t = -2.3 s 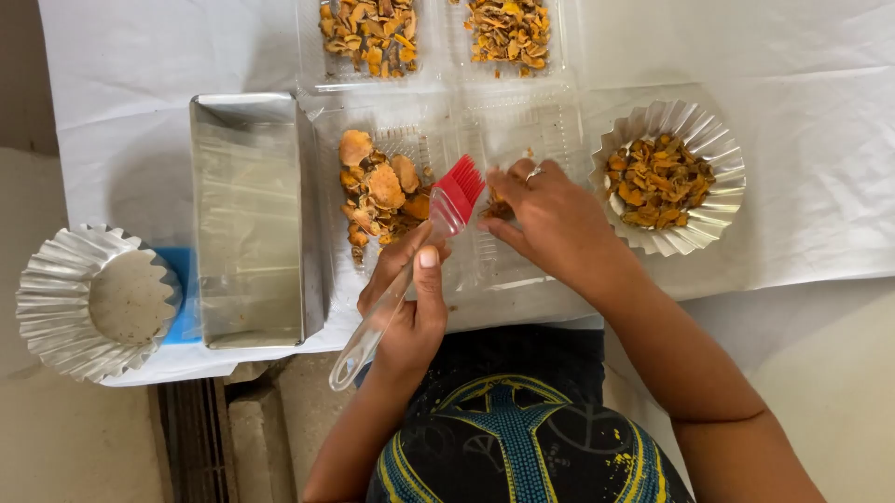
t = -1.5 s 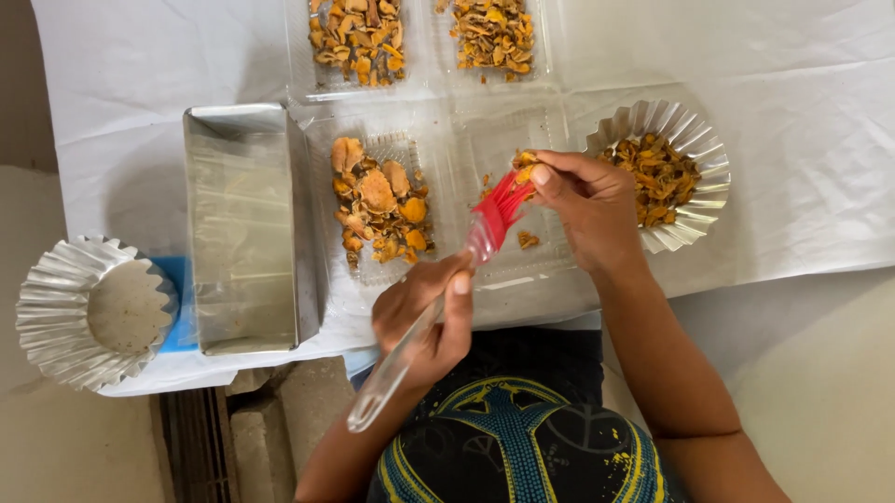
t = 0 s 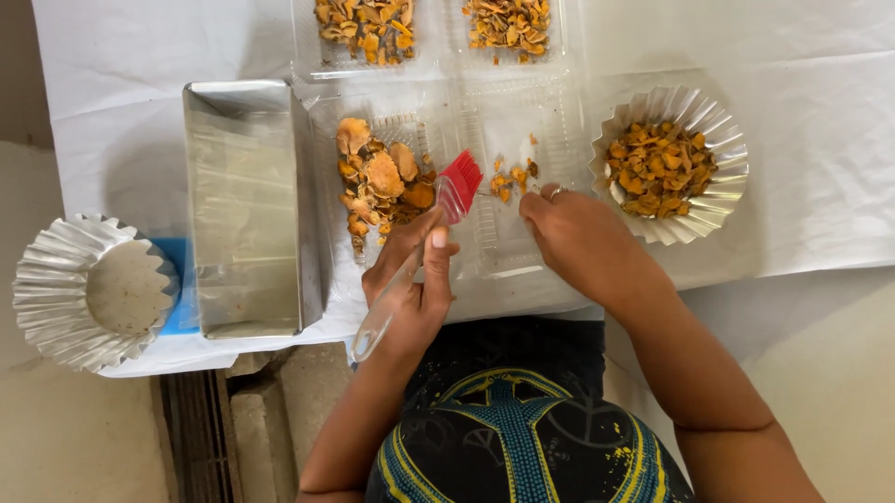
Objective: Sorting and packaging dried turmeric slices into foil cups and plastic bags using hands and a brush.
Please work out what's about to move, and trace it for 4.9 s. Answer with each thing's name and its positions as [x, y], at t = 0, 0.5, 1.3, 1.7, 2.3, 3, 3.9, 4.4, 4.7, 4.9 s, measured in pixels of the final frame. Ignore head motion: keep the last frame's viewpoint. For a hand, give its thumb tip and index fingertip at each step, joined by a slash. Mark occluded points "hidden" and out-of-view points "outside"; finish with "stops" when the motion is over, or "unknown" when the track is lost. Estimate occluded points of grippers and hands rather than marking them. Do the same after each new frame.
red silicone brush with clear handle: [422, 249] [424, 251] [425, 251] [422, 250] [422, 255] [457, 284] [427, 249] stops
left hand: [438, 240]/[442, 213] [437, 238]/[439, 212] [439, 237]/[441, 208] [435, 237]/[437, 209] [438, 238]/[440, 212] [482, 261]/[491, 240] [445, 238]/[450, 207] [437, 235]/[441, 202] [433, 238]/[436, 202] [432, 235]/[434, 201]
right hand: [537, 217]/[526, 214] [515, 198]/[499, 172] [515, 220]/[526, 171] [516, 219]/[514, 179] [524, 226]/[503, 211] [554, 175]/[547, 156] [551, 225]/[546, 223] [531, 161]/[508, 121] [514, 165]/[485, 134] [511, 187]/[491, 160]

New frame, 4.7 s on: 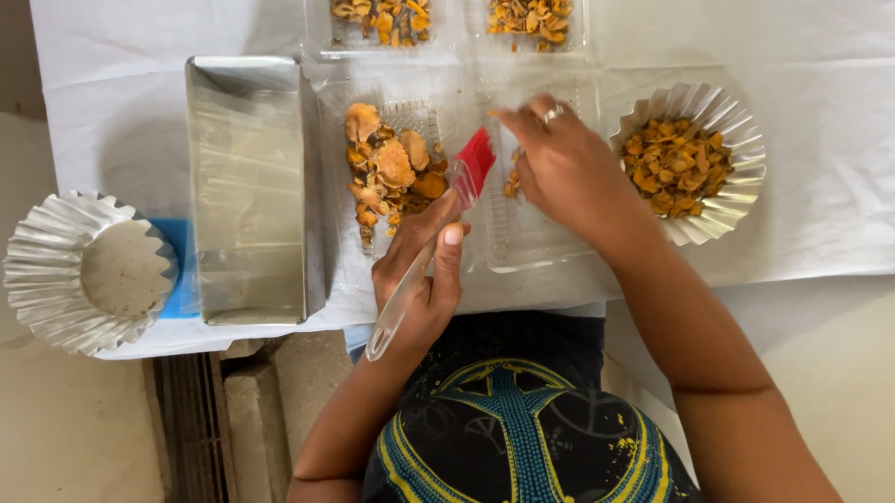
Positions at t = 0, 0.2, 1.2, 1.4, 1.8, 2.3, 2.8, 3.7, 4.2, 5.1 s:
red silicone brush with clear handle: [434, 238] [434, 236] [436, 239] [435, 240] [435, 240] [437, 241] [443, 258] [442, 251] [436, 246] [436, 246]
left hand: [447, 229]/[451, 192] [446, 226]/[448, 190] [458, 234]/[452, 197] [448, 224]/[448, 191] [452, 224]/[452, 191] [452, 224]/[452, 190] [453, 252]/[461, 212] [457, 248]/[459, 216] [448, 236]/[456, 201] [442, 238]/[449, 203]
right hand: [528, 155]/[499, 121] [523, 178]/[503, 150] [601, 174]/[579, 151] [552, 194]/[548, 181] [544, 196]/[534, 189] [514, 204]/[501, 190] [530, 175]/[525, 164] [668, 147]/[668, 127] [524, 201]/[506, 178] [507, 198]/[508, 189]

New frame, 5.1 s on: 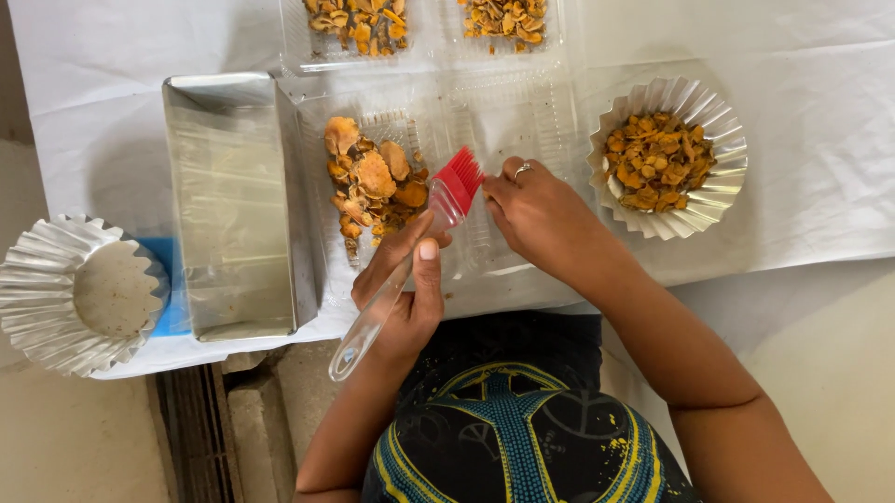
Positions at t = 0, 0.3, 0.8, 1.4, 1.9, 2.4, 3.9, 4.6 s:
red silicone brush with clear handle: [414, 254] [413, 257] [439, 286] [419, 257] [346, 269] [400, 218] [423, 206] [423, 206]
small clear plastic bag: hidden hidden hidden hidden hidden hidden [120, 334] [563, 298]
left hand: [421, 246]/[428, 211] [422, 244]/[429, 212] [459, 271]/[474, 246] [437, 249]/[441, 220] [350, 277]/[349, 234] [401, 218]/[410, 183] [122, 264]/[100, 274] [547, 292]/[546, 292]
right hand: [492, 201]/[492, 193] [485, 194]/[498, 202] [544, 166]/[536, 155] [680, 143]/[685, 111] [534, 195]/[515, 181] [511, 275]/[509, 248] [556, 244]/[569, 210] [531, 324]/[575, 256]

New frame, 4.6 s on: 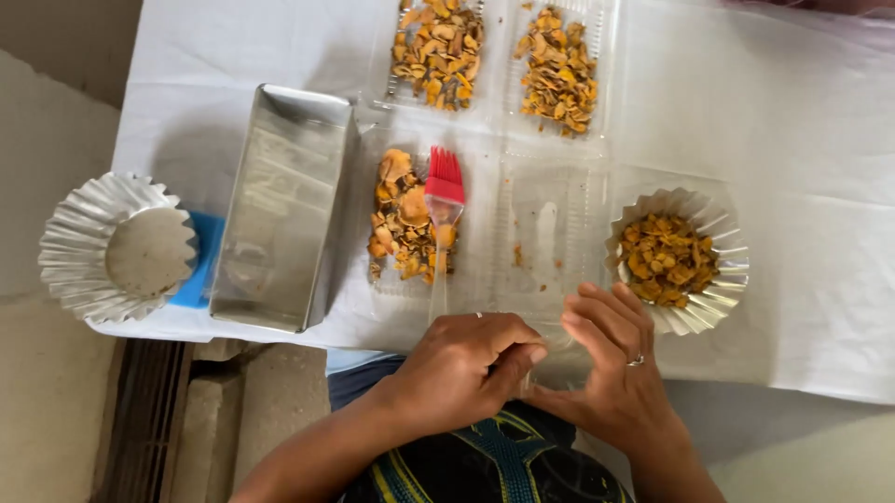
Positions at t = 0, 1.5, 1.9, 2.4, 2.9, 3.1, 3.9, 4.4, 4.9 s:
fluted foil cup of turmeric slices: [677, 261] [677, 261] [677, 261] [677, 261] [677, 261] [677, 261] [686, 252] [693, 272] [614, 225]
small clear plastic bag: [551, 361] [553, 353] [567, 346] [557, 373] [571, 380] [619, 368] [813, 340] [796, 328] [784, 333]
left hand: [538, 351]/[536, 351] [529, 342]/[558, 354] [548, 358]/[587, 342] [579, 393]/[590, 344] [557, 396]/[611, 357] [621, 389]/[608, 384] [618, 235]/[615, 210] [627, 250]/[636, 233] [516, 179]/[553, 172]
right hand: [515, 378]/[569, 324] [528, 349]/[554, 297] [517, 366]/[599, 282] [535, 387]/[556, 315] [516, 427]/[573, 333] [567, 388]/[628, 328] [744, 344]/[889, 302] [727, 338]/[874, 289] [713, 363]/[857, 285]

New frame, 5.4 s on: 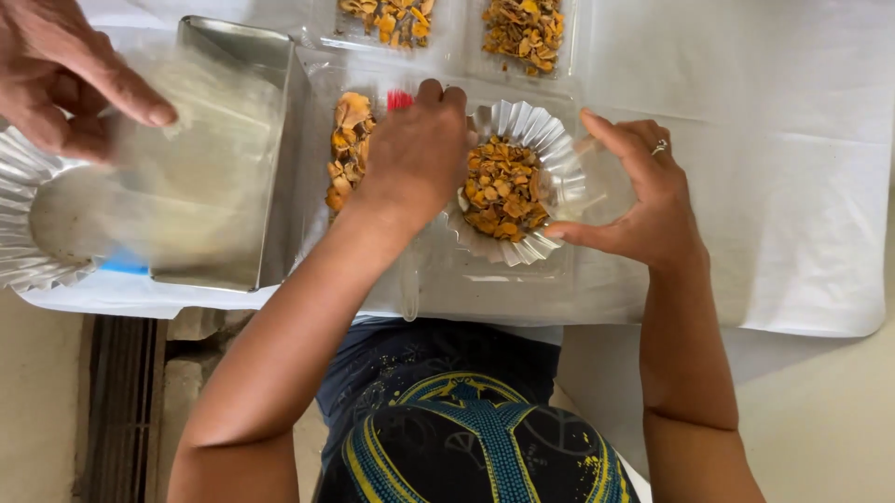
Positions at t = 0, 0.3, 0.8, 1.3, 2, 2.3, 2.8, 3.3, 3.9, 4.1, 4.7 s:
small clear plastic bag: [590, 182] [583, 179] [585, 180] [575, 179] [638, 184] [627, 176] [606, 179] [594, 185] [585, 182] [590, 182] [587, 201]
left hand: [471, 142]/[455, 119] [490, 212]/[508, 169] [479, 163]/[502, 155] [550, 185]/[544, 144] [518, 173]/[528, 147] [518, 229]/[544, 168] [516, 188]/[533, 185] [522, 179]/[542, 157] [535, 167]/[562, 128] [532, 194]/[543, 165] [578, 205]/[576, 164]
right hand: [543, 235]/[590, 119] [543, 227]/[584, 119] [537, 221]/[579, 129] [520, 220]/[571, 122] [593, 251]/[676, 128] [572, 223]/[662, 114] [549, 217]/[619, 124] [529, 228]/[596, 131] [533, 234]/[607, 132] [543, 244]/[627, 133] [524, 248]/[597, 158]

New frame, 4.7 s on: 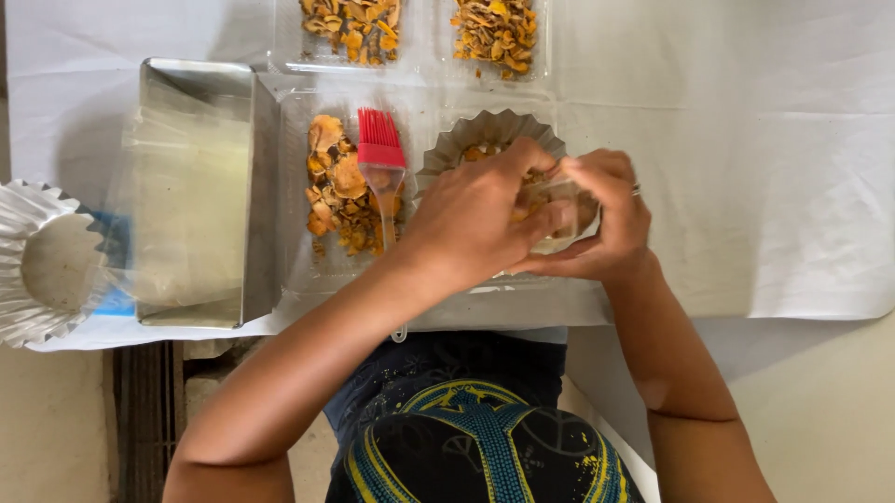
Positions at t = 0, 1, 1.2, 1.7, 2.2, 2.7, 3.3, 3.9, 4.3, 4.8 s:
small clear plastic bag: [562, 210] [595, 183] [589, 182] [585, 186] [583, 189] [564, 196] [548, 197] [545, 199] [546, 201] [550, 209]
left hand: [552, 217]/[548, 172] [512, 190]/[515, 151] [504, 242]/[528, 190] [508, 211]/[515, 218] [459, 186]/[487, 189] [482, 189]/[517, 182] [506, 165]/[509, 175] [502, 188]/[518, 183] [510, 179]/[511, 190] [542, 199]/[528, 191]
right hand: [506, 260]/[569, 165] [547, 219]/[612, 120] [542, 221]/[595, 126] [541, 221]/[590, 128] [539, 217]/[586, 131] [515, 238]/[552, 139] [508, 245]/[548, 139] [504, 248]/[546, 142] [505, 251]/[557, 149] [502, 245]/[554, 158]

